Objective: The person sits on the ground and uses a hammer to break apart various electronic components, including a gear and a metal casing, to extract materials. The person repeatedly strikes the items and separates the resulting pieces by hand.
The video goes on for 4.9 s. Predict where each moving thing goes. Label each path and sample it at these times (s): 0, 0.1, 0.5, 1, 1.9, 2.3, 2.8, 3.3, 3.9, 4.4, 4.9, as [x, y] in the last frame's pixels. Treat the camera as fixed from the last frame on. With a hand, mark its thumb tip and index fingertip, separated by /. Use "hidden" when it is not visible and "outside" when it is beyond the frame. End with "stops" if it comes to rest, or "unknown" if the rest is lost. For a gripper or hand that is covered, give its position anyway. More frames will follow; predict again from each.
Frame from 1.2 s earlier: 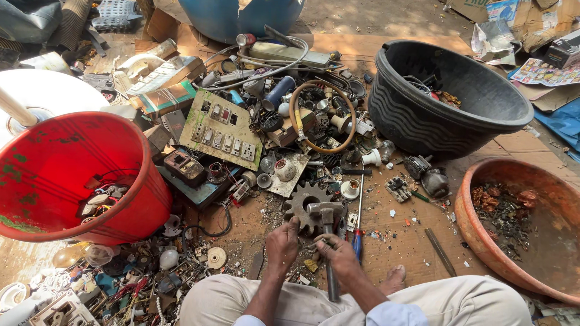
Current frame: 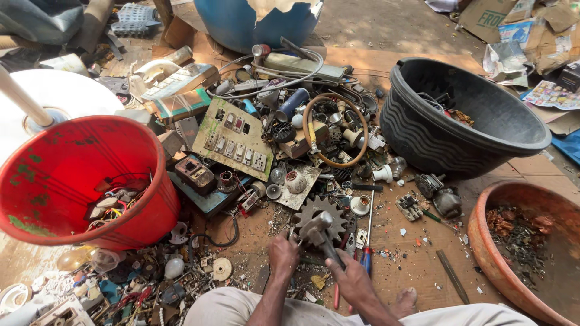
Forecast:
steel hammer with dark handle: [324, 239] [330, 230] [326, 245] [324, 246] [334, 250] [337, 229] [332, 244] [334, 234] [354, 252] [414, 250] [348, 223]
small metal casing piece: [295, 235] [295, 231] [295, 234] [295, 232] [298, 236] [303, 238] [303, 244] stops
left hand: [291, 233]/[288, 229] [293, 234]/[291, 231] [293, 233]/[291, 231] [294, 235]/[289, 229] [296, 234]/[292, 231] stops
right hand: [327, 256]/[331, 247] [335, 253]/[336, 242] [331, 249]/[332, 247] [329, 254]/[333, 242] [343, 259]/[349, 237] [345, 251]/[352, 229] [342, 260]/[347, 239] [341, 253]/[344, 232] [343, 261]/[344, 246] [372, 256]/[367, 245] [348, 249]/[351, 232]

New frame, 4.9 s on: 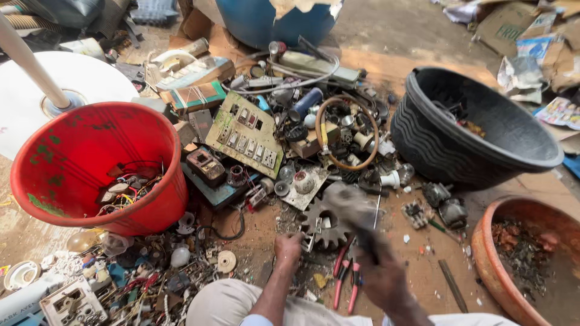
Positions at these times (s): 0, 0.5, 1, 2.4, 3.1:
steel hammer with dark handle: [358, 225] [338, 225] [331, 242] [342, 246] [345, 257]
small metal casing piece: [308, 242] [310, 232] [308, 244] [306, 232] [328, 262]
left hand: [302, 231]/[301, 232] [303, 228]/[300, 232] [303, 226]/[299, 229] [301, 223]/[301, 225] [323, 250]/[326, 254]
right hand: [357, 250]/[360, 234] [345, 246]/[350, 227] [337, 256]/[341, 241] [346, 261]/[343, 263] [341, 262]/[336, 260]

